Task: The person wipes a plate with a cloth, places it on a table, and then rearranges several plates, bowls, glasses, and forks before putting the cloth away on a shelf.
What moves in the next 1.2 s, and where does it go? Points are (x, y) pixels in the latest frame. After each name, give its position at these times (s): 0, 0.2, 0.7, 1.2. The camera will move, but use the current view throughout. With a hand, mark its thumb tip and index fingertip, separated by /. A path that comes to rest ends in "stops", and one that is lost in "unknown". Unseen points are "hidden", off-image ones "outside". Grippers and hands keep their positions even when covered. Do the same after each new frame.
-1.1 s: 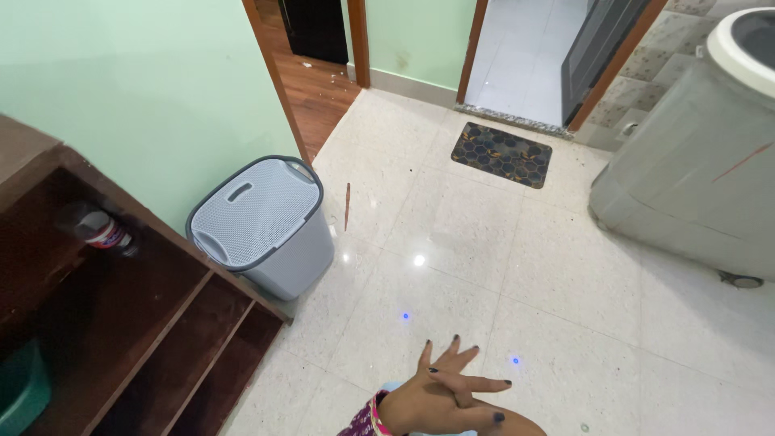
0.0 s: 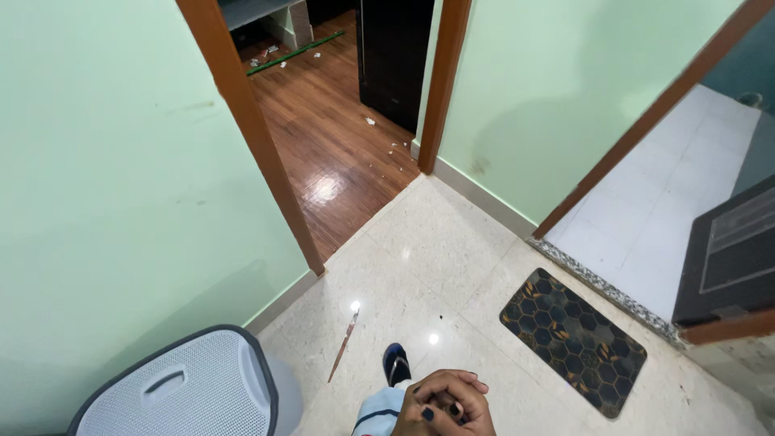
left hand: (451, 389)/(471, 395) (445, 257)/(458, 261) (426, 103)/(433, 100) (373, 12)/(388, 23)
right hand: (432, 414)/(428, 404) (428, 281)/(424, 279) (425, 132)/(416, 134) (389, 69)/(378, 69)

